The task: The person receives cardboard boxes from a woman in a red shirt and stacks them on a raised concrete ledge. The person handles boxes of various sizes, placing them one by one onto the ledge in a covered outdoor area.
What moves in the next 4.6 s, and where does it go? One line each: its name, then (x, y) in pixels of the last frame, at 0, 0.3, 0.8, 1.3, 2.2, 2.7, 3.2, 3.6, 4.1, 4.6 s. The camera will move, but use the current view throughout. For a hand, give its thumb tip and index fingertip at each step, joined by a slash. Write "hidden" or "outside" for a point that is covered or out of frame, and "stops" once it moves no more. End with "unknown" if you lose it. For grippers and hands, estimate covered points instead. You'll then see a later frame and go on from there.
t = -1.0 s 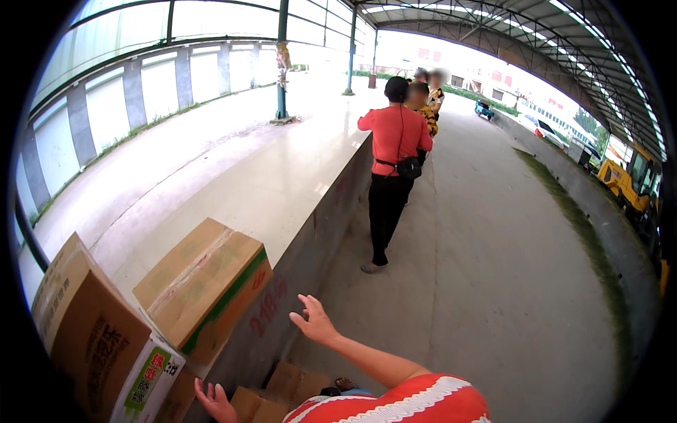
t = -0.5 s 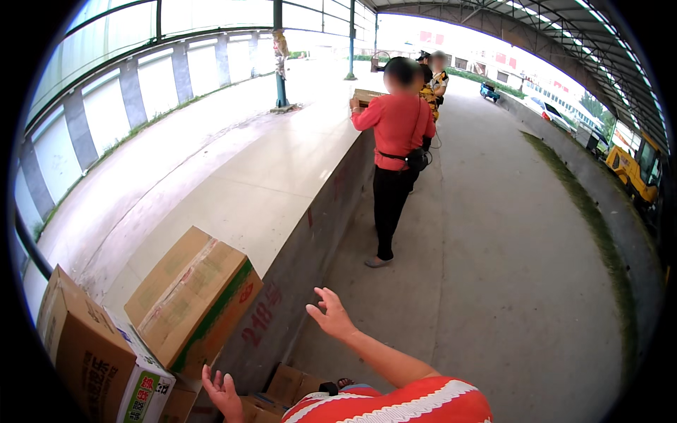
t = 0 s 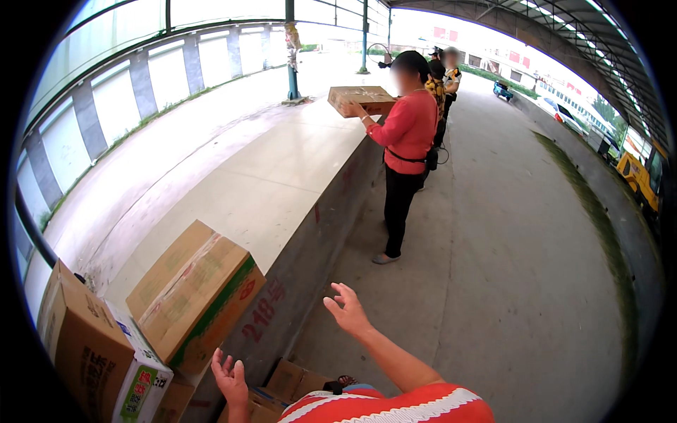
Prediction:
flat brown cardboard box with clear tape and barcode: (360, 100) (360, 100) (360, 100) (360, 100) (352, 164) (250, 231) (170, 301) (159, 298) (158, 293) (164, 292)
left hand: (237, 364)/(217, 350) (245, 360)/(223, 345) (272, 343)/(252, 326) (282, 312)/(266, 297) (283, 241)/(274, 239) (255, 263)/(236, 255) (184, 343)/(162, 345) (184, 358)/(157, 358) (187, 357)/(163, 361) (190, 355)/(159, 354)
right hand: (326, 300)/(335, 284) (338, 297)/(344, 286) (361, 288)/(363, 279) (364, 239)/(379, 241) (401, 258)/(393, 253) (434, 252)/(416, 252) (297, 214)/(286, 220) (233, 215)/(230, 222) (230, 223)/(230, 218) (230, 223)/(231, 218)

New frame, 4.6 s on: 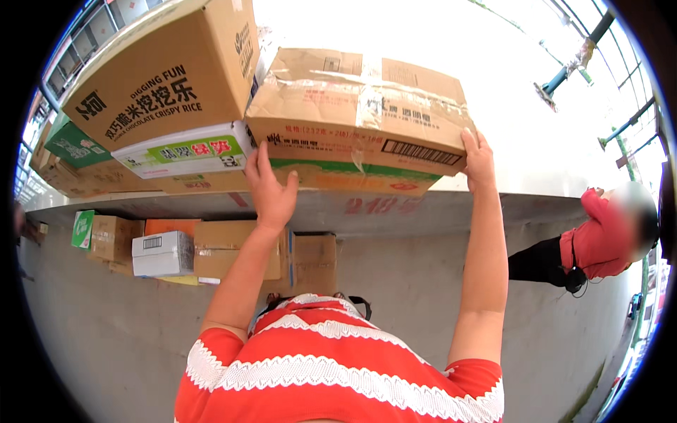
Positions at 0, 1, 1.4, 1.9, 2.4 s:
left hand: (292, 172)/(264, 141) (305, 153)/(288, 111) (304, 155)/(289, 113) (308, 155)/(296, 114) (309, 154)/(299, 115)
right hand: (465, 131)/(465, 127) (464, 130)/(463, 124) (466, 137)/(456, 142) (473, 134)/(459, 133) (471, 133)/(466, 141)

